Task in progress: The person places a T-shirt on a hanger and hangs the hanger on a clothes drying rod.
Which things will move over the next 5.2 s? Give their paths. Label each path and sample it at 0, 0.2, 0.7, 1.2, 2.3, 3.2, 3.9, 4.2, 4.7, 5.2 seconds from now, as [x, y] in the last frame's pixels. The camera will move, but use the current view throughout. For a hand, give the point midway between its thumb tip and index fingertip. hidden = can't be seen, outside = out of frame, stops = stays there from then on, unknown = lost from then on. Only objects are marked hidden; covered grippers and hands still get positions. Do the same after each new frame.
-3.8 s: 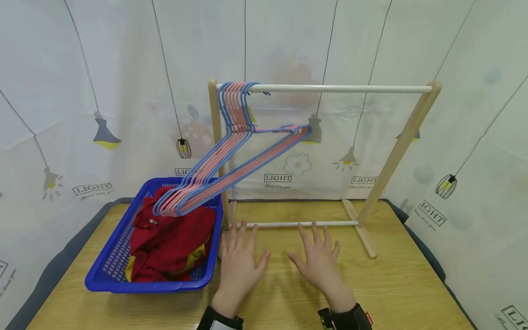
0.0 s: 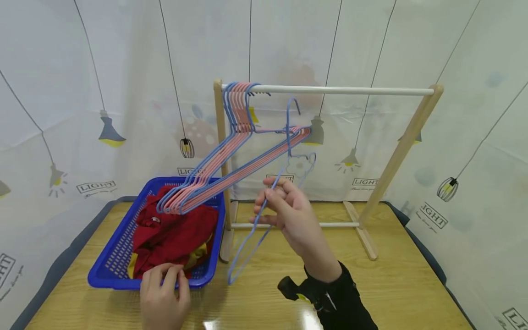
blue wire hanger: [290, 158] [298, 184] [306, 207] [303, 223] [301, 236] [325, 236] [328, 235] [331, 231] [341, 231] [353, 226]
red T-shirt: [171, 236] [171, 236] [171, 236] [171, 236] [171, 236] [176, 237] [173, 240] [165, 245] [205, 266] [268, 239]
left hand: [185, 265] [186, 264] [186, 262] [180, 255] [165, 210] [175, 223] [162, 233] [158, 245] [203, 256] [259, 219]
right hand: [264, 186] [275, 211] [286, 234] [291, 251] [317, 253] [340, 249] [344, 246] [345, 245] [354, 244] [366, 240]

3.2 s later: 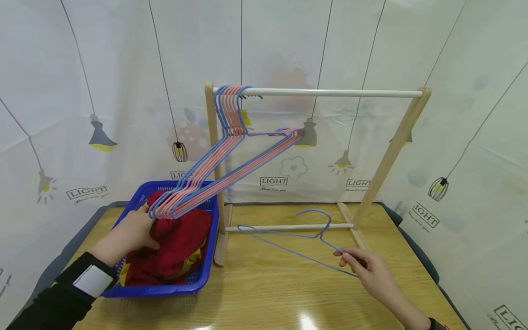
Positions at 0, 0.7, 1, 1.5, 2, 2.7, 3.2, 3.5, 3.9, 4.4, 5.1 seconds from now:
blue wire hanger: [319, 237] [323, 236] [325, 233] [334, 233] [346, 227] [352, 225] stops
red T-shirt: [169, 242] [165, 244] [156, 250] [196, 271] [258, 242] [269, 270] [272, 283] [274, 281] [275, 282] [275, 282] [269, 287]
left hand: [169, 227] [155, 238] [150, 250] [195, 260] [250, 222] [266, 228] [265, 240] [262, 246] [254, 257] [249, 258] [241, 282]
right hand: [334, 250] [338, 248] [339, 246] [348, 245] [359, 241] [366, 240] stops

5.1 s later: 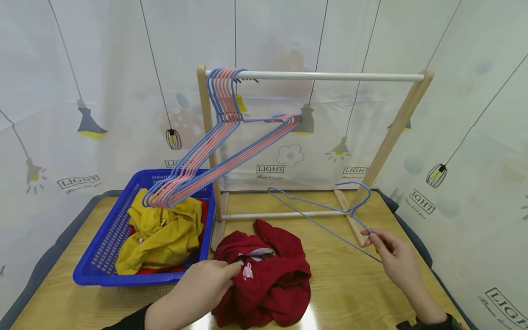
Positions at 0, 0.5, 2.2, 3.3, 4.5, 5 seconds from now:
red T-shirt: [266, 275] [265, 275] [261, 279] [267, 278] [287, 282] [287, 282]
left hand: [237, 270] [241, 294] [271, 292] [253, 266] [266, 221] [268, 239]

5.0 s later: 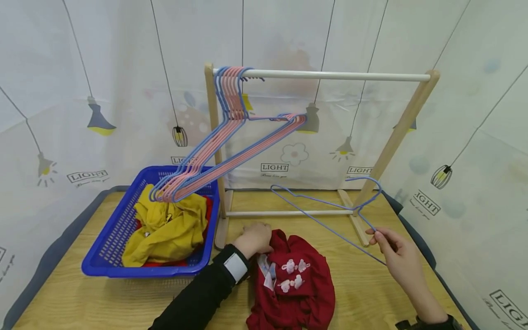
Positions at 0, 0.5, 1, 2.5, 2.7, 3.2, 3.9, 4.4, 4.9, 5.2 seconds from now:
blue wire hanger: [356, 210] [360, 210] [368, 208] [382, 227] [374, 230] [364, 232] [363, 234] [361, 229] [365, 224] [363, 223]
red T-shirt: [289, 280] [289, 279] [287, 276] [274, 275] [273, 277] stops
left hand: [271, 237] [268, 240] [275, 231] [243, 220] [244, 224] [246, 226] [250, 236] [254, 230] [255, 223] [258, 226]
right hand: [366, 228] [370, 227] [376, 227] [392, 242] [387, 243] [380, 244] [378, 244] [376, 242] stops

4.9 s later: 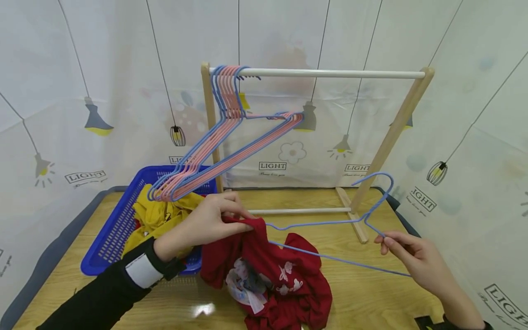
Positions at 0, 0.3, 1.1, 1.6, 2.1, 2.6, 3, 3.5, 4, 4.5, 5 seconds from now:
blue wire hanger: [362, 221] [360, 220] [338, 222] [312, 225] [316, 218] [322, 219] [311, 220] [306, 222] [299, 221] stops
left hand: [253, 221] [256, 224] [267, 217] [280, 218] [271, 215] [242, 211] [256, 208] [275, 218] [287, 216] [264, 214] [254, 219]
right hand: [375, 237] [372, 236] [352, 237] [331, 238] [331, 236] [336, 238] [328, 239] [323, 239] [315, 238] [318, 237] [315, 234]

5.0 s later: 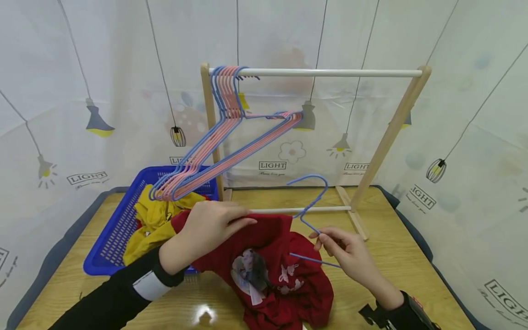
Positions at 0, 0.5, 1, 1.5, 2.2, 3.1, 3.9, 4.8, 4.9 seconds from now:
blue wire hanger: [299, 217] [285, 199] [272, 197] [267, 194] [236, 181] [249, 195] [269, 207] [284, 202] [287, 200]
red T-shirt: [264, 266] [255, 262] [250, 260] [249, 259] [247, 255] [258, 259] [259, 263] [265, 259] [267, 258]
left hand: [254, 217] [240, 208] [228, 207] [224, 205] [201, 203] [211, 210] [231, 216] [216, 210] [210, 211]

